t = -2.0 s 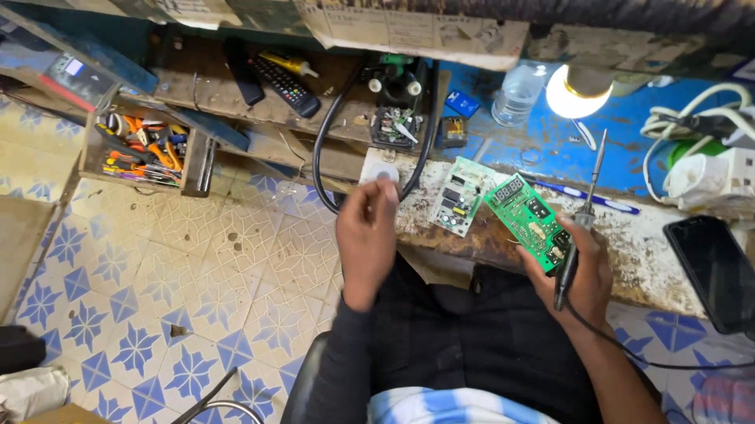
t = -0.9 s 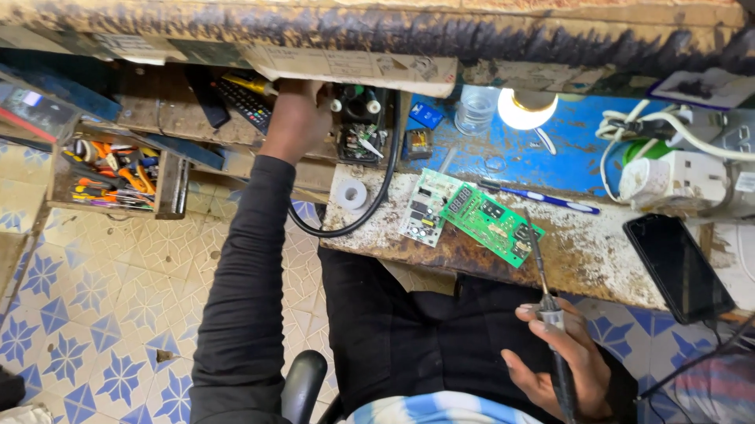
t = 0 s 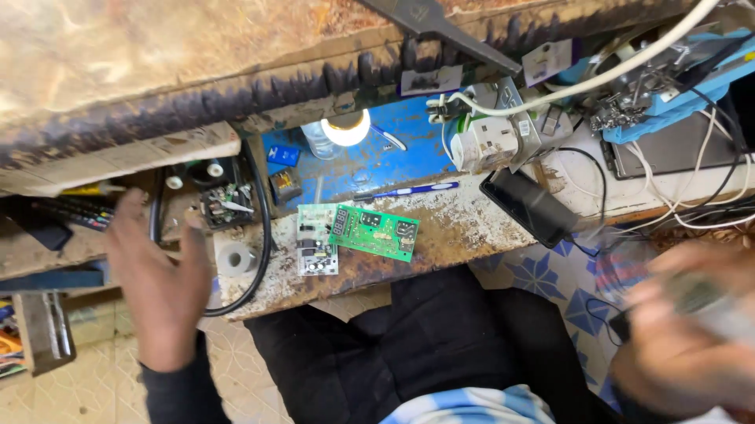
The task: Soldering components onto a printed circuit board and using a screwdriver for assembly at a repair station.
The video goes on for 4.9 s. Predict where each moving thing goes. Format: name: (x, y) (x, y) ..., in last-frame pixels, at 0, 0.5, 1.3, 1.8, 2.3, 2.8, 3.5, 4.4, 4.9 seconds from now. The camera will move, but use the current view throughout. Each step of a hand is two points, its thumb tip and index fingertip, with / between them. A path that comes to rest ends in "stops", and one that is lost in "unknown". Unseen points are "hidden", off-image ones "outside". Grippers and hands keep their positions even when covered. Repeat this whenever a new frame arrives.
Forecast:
green circuit board with digit display: (375, 233) (375, 233) (366, 239) (423, 203) (443, 226) (422, 220) (409, 239) (420, 212) (415, 213)
small pale green circuit board: (316, 240) (316, 240) (316, 240) (316, 240) (316, 240) (285, 256) (330, 247) stops
left hand: (188, 217)/(135, 192) (281, 334)/(273, 297) (315, 361)/(312, 338) (304, 363)/(305, 343) (313, 324)/(310, 307) (298, 268)/(254, 252) (350, 264)/(308, 242) (337, 266)/(309, 253) (255, 276)/(246, 263)

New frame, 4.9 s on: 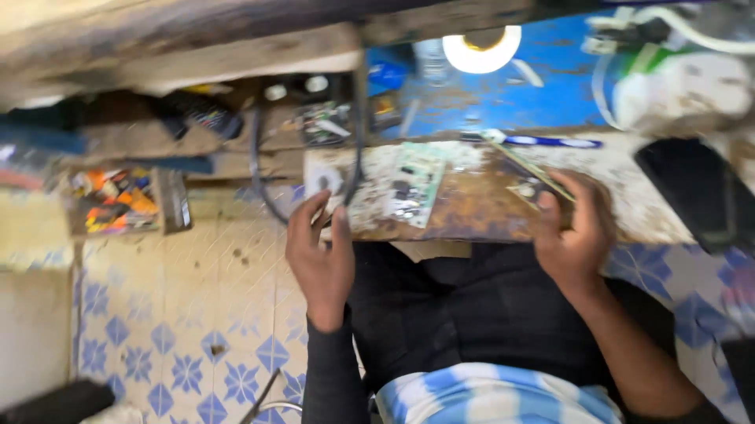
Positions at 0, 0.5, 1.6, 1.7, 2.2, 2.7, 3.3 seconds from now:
left hand: (338, 209)/(330, 192) (287, 80)/(261, 55) (262, 64)/(257, 90) (253, 65)/(247, 92) (268, 63)/(267, 86) (294, 86)/(276, 77) (299, 63)/(272, 62)
right hand: (544, 197)/(550, 174) (528, 204)/(553, 173) stops

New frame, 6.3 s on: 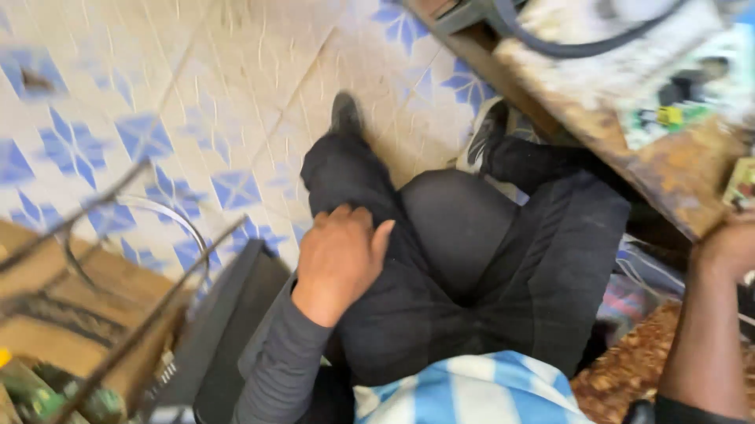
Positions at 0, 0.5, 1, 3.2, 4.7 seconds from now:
small pale green circuit board: (682, 94) (682, 94) (682, 94) hidden (676, 20)
left hand: (389, 226)/(361, 239) (399, 231)/(374, 242) (426, 193)/(407, 192) (380, 202)/(380, 175) (683, 68)/outside
right hand: (732, 193)/(728, 190) (699, 196)/(703, 183) unknown

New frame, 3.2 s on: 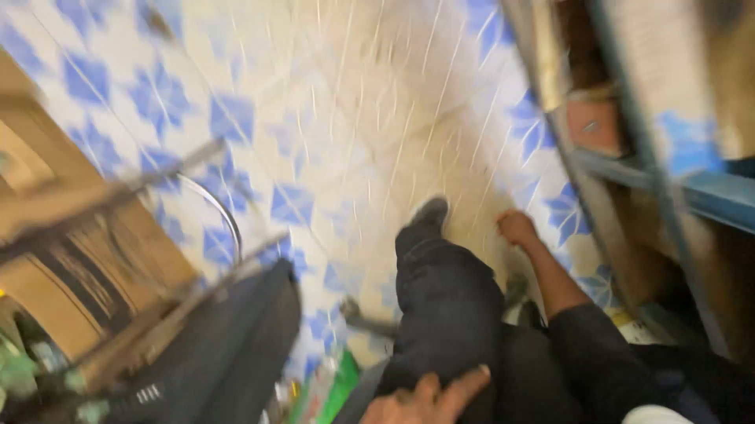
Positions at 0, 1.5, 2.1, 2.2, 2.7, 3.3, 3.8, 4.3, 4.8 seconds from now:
left hand: outside/(481, 368) outside outside unknown
right hand: (496, 226)/(493, 225) outside outside outside outside outside outside outside outside

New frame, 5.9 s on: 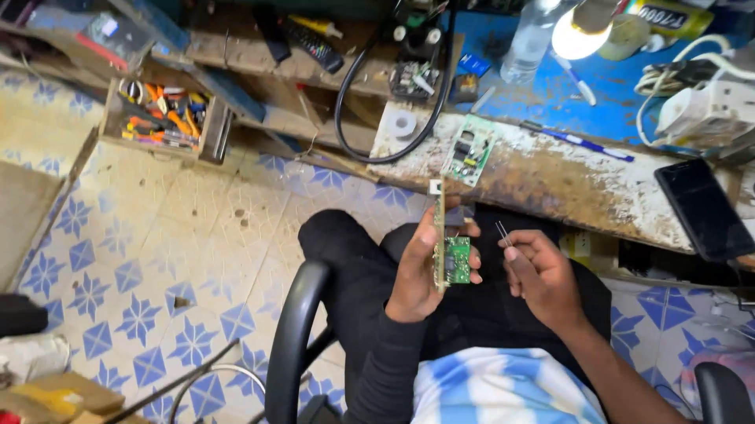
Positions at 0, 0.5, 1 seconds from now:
green circuit board with digit display: (447, 239) (424, 258) (444, 274)
metal tweezers: (505, 237) (489, 294) (493, 259)
left hand: (435, 233)/(460, 203) (404, 257)/(467, 213) (419, 249)/(476, 227)
right hand: (511, 253)/(499, 244) (492, 309)/(495, 289) (511, 264)/(503, 248)

